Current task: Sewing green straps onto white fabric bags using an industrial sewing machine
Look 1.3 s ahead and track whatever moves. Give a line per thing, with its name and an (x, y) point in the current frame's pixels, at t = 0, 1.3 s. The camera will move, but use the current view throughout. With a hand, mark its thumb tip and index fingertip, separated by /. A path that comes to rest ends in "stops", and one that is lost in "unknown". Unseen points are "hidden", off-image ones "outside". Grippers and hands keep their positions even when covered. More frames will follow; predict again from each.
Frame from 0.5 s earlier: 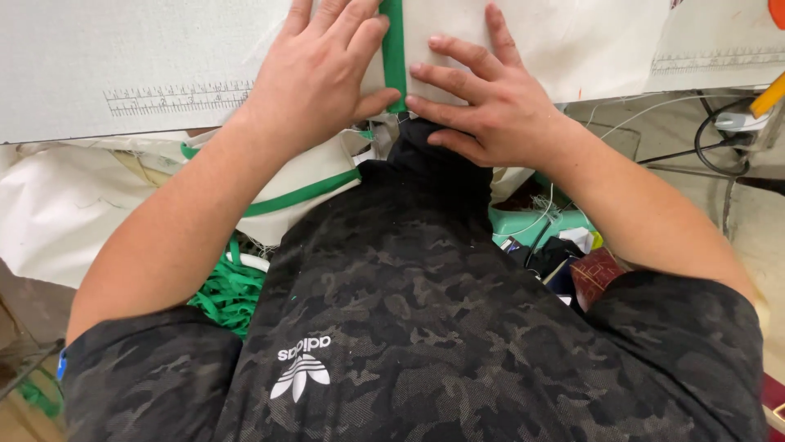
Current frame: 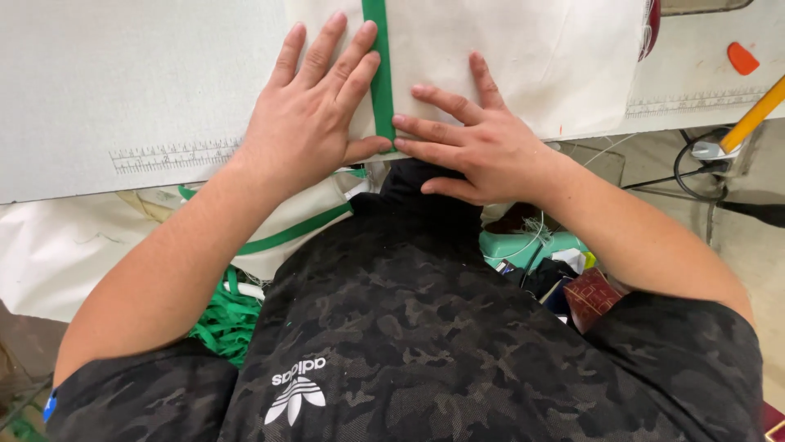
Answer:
white fabric bag with green strap: (448, 61) (441, 31)
left hand: (391, 144)/(376, 53) (364, 62)/(357, 33)
right hand: (419, 190)/(391, 140) (418, 125)/(394, 76)

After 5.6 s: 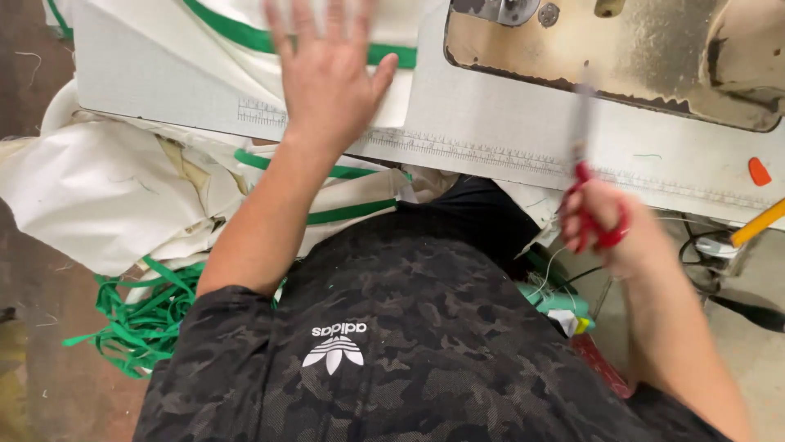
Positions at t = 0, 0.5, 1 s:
white fabric bag with green strap: (294, 47) (296, 49) (263, 35)
red-handled scissors: (583, 169) (442, 134) (412, 115)
left hand: (397, 54)/outside (390, 51)/outside (352, 15)/outside
right hand: (582, 183)/(570, 209) (460, 149)/(443, 189) (426, 123)/(418, 168)

